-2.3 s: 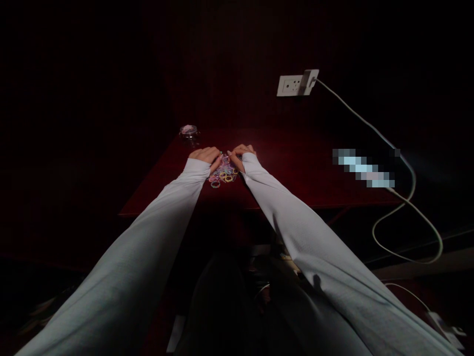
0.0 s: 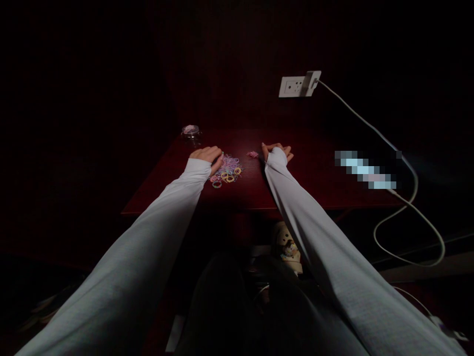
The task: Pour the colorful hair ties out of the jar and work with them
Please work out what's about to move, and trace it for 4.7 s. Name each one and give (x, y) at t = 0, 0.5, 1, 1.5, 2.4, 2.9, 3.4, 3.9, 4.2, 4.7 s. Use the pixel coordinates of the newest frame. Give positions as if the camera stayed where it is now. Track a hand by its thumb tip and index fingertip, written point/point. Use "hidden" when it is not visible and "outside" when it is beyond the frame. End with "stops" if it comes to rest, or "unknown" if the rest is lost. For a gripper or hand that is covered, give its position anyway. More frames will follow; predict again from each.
left hand: (219, 156)/(220, 158) (215, 152)/(215, 155) (208, 148)/(208, 150) (211, 150)/(212, 152) (200, 141)/(210, 151) (217, 153)/(221, 155) (229, 168)/(233, 166) (227, 163)/(227, 165) stops
right hand: (264, 144)/(262, 151) (262, 144)/(259, 148) (235, 156)/(231, 153) (239, 155)/(233, 156) (233, 157)/(231, 158) (228, 152)/(228, 155) (235, 157)/(236, 160) (233, 173)/(233, 167) stops

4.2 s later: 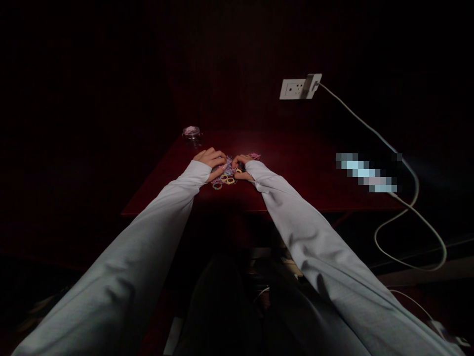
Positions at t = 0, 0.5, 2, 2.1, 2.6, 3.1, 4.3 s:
right hand: (233, 175)/(233, 169) (233, 171)/(235, 168) (228, 163)/(231, 164) (226, 164)/(231, 165) (227, 165)/(232, 164) stops

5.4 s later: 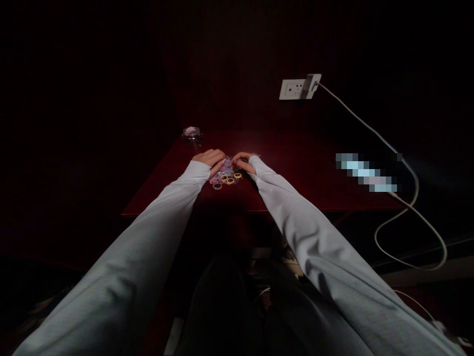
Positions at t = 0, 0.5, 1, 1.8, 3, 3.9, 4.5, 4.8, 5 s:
right hand: (229, 161)/(232, 163) (231, 157)/(235, 166) (227, 154)/(235, 174) (227, 154)/(234, 176) (225, 162)/(232, 161) (224, 164)/(231, 163) stops

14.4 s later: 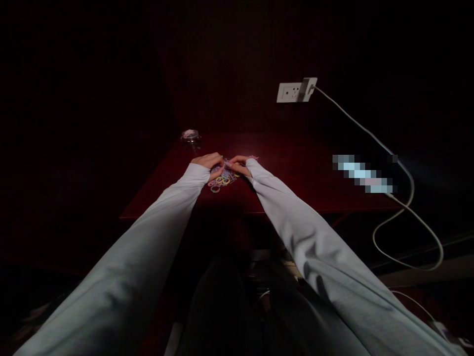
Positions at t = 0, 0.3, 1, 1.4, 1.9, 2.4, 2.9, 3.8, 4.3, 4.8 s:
right hand: (222, 164)/(229, 166) (222, 163)/(229, 167) (222, 162)/(230, 166) (220, 163)/(230, 166) (221, 163)/(229, 166) (223, 165)/(229, 166) (223, 161)/(231, 166) (239, 157)/(241, 160) (231, 159)/(235, 162) (228, 158)/(235, 162)

